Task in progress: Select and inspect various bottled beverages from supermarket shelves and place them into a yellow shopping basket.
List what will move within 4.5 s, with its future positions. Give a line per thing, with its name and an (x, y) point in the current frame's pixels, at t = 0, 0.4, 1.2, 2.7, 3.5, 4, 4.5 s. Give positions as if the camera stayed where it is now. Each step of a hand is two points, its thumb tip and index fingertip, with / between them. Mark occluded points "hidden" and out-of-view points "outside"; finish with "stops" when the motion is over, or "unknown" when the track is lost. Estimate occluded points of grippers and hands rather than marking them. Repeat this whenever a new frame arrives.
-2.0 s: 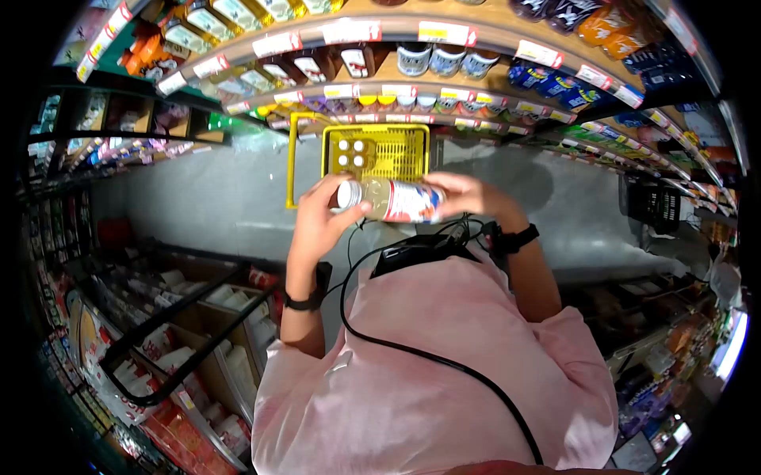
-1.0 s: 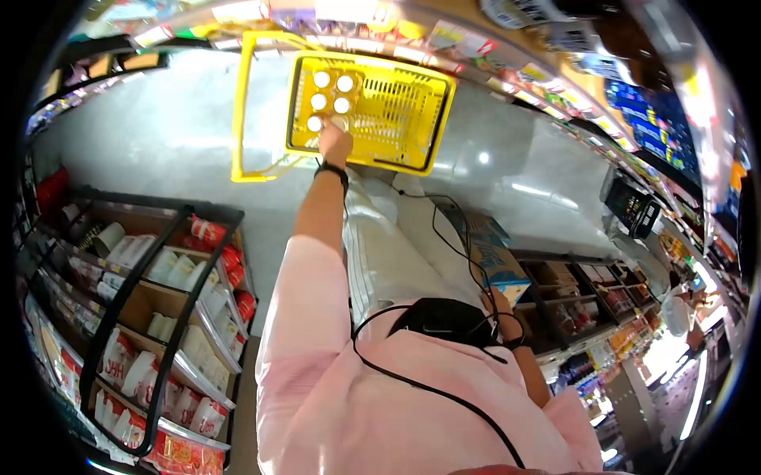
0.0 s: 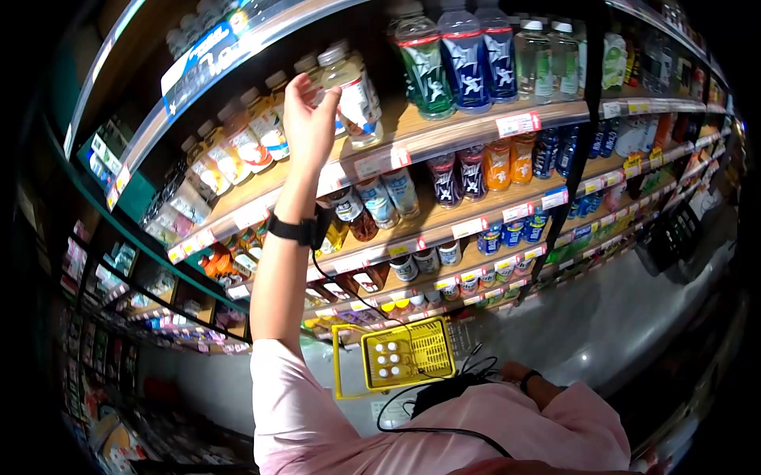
pale yellow drink bottle with white cap: (353, 99) (355, 94) (320, 95) (433, 364) (407, 340) stops
left hand: (339, 90)/(314, 77) (349, 69)/(334, 65) (337, 107)/(308, 79) (424, 365)/(416, 357) (409, 339)/(399, 336) (375, 354)/(378, 358) (390, 301)/(393, 299)
right hand: (500, 377)/(500, 377) (506, 385)/(507, 382) (511, 382)/(513, 380) (471, 352)/(468, 348) (547, 420)/(550, 418) (488, 385)/(492, 385) (489, 379)/(494, 379)

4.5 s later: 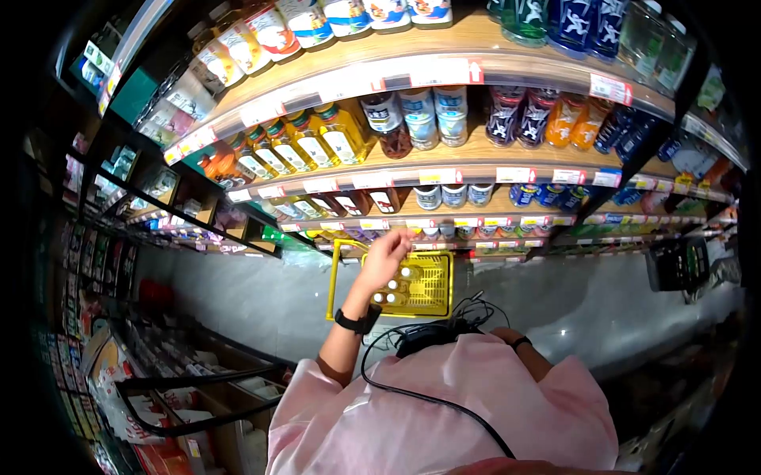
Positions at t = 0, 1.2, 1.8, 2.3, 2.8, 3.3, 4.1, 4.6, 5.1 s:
tea bottle with light blue label: (451, 116) (454, 118) (457, 118) (431, 214) (373, 321) (391, 312) (406, 282) stops
left hand: (409, 237)/(413, 236) (459, 85)/(448, 83) (467, 114)/(450, 100) (429, 214)/(413, 198) (370, 310)/(360, 315) (387, 305)/(384, 310) (407, 274)/(405, 275) (416, 298)/(408, 292) (420, 181)/(420, 168)
right hand: (484, 336)/(488, 337) (493, 349)/(494, 348) (493, 348)/(494, 348) (496, 351)/(496, 351) (502, 353)/(503, 354) (509, 360)/(510, 361) (528, 385)/(526, 389) (508, 366)/(505, 364) (494, 353)/(493, 353)

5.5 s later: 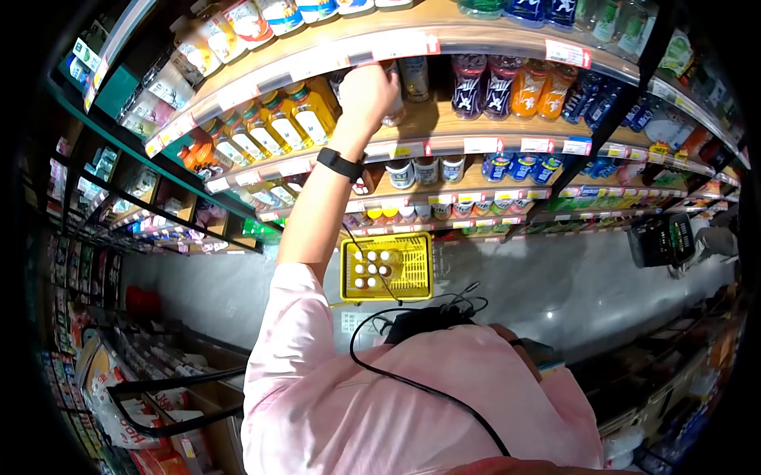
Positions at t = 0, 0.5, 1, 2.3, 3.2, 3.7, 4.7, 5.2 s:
tea bottle with light blue label: (389, 97) (398, 112) (379, 201) (379, 285) (385, 281) stops
large dark oolong tea bottle: (340, 87) (340, 87) (340, 87) (340, 87) (340, 87) (340, 87) (320, 195) (345, 236)
left hand: (394, 70)/(375, 72) (409, 105)/(395, 82) (340, 186)/(327, 168) (376, 283)/(372, 289) (360, 253)/(359, 251) (341, 107)/(323, 89) (309, 147)/(289, 150) (291, 169)/(317, 179)
right hand: (480, 330)/(480, 331) (483, 332)/(484, 333) (470, 263)/(464, 250) (488, 345)/(489, 346) (483, 339)/(482, 341) (470, 315)/(473, 317) (388, 247)/(372, 194) (403, 282)/(374, 243)

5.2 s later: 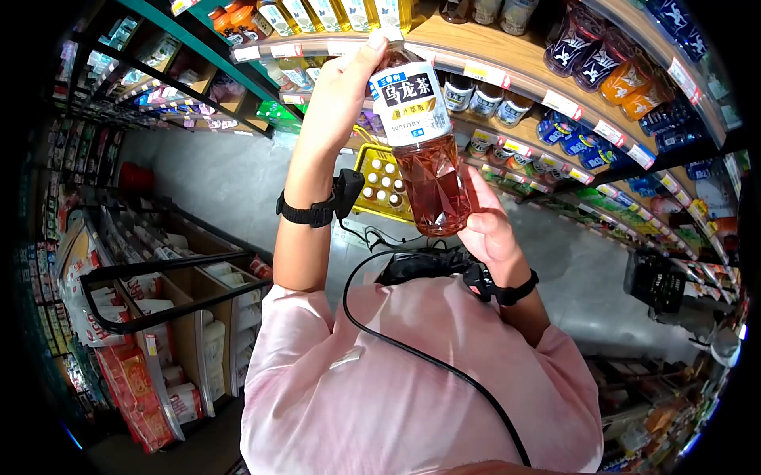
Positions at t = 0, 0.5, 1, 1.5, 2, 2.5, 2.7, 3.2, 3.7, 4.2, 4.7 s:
large dark oolong tea bottle: (419, 137) (427, 137) (424, 147) (430, 153) (452, 206) (407, 195) (417, 182) (420, 174) stops
left hand: (375, 33)/(399, 58) (384, 43)/(408, 68) (392, 60)/(420, 69) (404, 68)/(430, 81) (419, 151)/(421, 136) (412, 193)/(403, 188) (415, 184)/(407, 182) (421, 171)/(417, 171) (396, 202)/(395, 187) (349, 260)/(349, 259) (366, 258)/(365, 258)
right hand: (471, 218)/(441, 158) (466, 227)/(459, 163) (432, 228)/(464, 162) (438, 232)/(467, 166) (510, 244)/(487, 197) (490, 257)/(492, 258) (470, 291)/(473, 293) (481, 305)/(481, 306) (478, 276)/(477, 278) (478, 204)/(481, 201) (489, 141)/(486, 129)

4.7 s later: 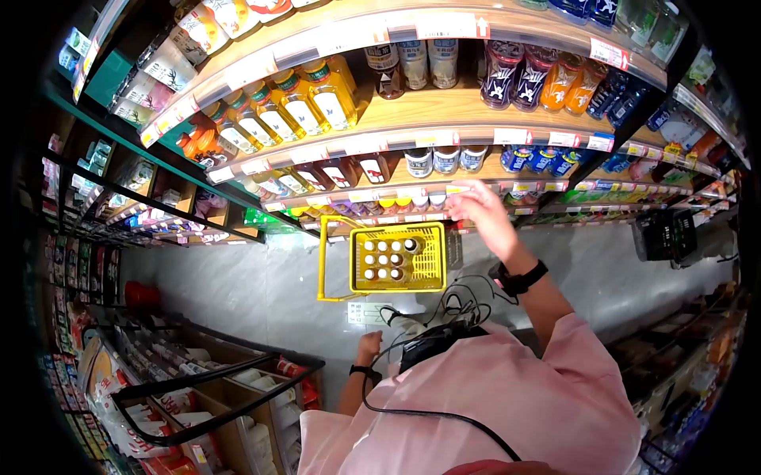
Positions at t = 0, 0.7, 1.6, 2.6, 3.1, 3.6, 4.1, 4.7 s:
tea bottle with light blue label: (444, 63) (443, 60) (424, 77) (405, 279) (411, 258) stops
left hand: (384, 335)/(383, 334) (385, 336)/(386, 344) (382, 313)/(385, 316) (402, 280)/(395, 281) (414, 257)/(412, 257) (412, 265)/(408, 261) (370, 342)/(372, 341) (367, 290)/(372, 290)
right hand: (454, 203)/(448, 192) (428, 58)/(462, 40) (436, 98)/(440, 64) (481, 281)/(479, 279) (484, 320)/(483, 318) (488, 293)/(486, 293) (425, 97)/(431, 72) (422, 81)/(431, 65)

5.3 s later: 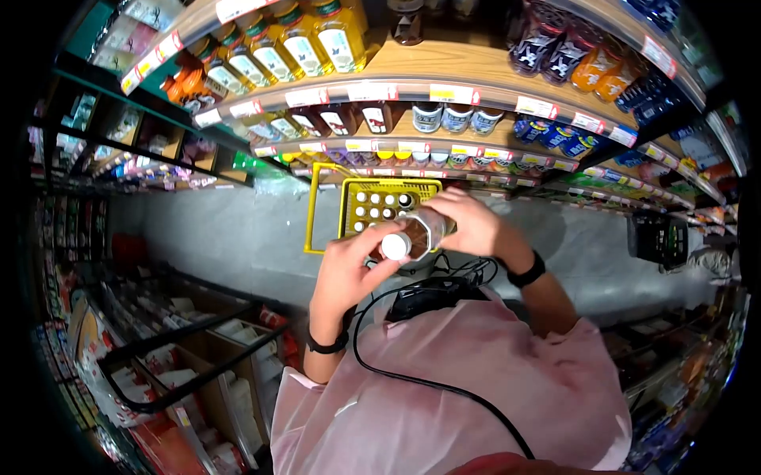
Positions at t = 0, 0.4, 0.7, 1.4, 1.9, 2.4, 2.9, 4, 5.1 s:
tea bottle with light blue label: (420, 233) (398, 233) (395, 232) (402, 228) (406, 231) (406, 231) hidden hidden hidden
small dark oolong tea bottle: (407, 21) (407, 21) (407, 21) (407, 21) (407, 21) (402, 13) (419, 213) (418, 235) (421, 236)
left hand: (396, 256)/(389, 222) (392, 244)/(383, 233) (398, 233)/(386, 230) (405, 232)/(400, 227) (365, 264)/(365, 271) (348, 268)/(350, 265) (408, 206)/(394, 170) (376, 149)/(413, 154) (383, 176)/(404, 166)
right hand: (438, 237)/(422, 204) (452, 215)/(446, 195) (481, 261)/(479, 261) (488, 283)/(485, 283) (465, 132)/(459, 118) (400, 31)/(420, 10) (439, 244)/(427, 199) (439, 291)/(436, 216) (447, 285)/(441, 218)

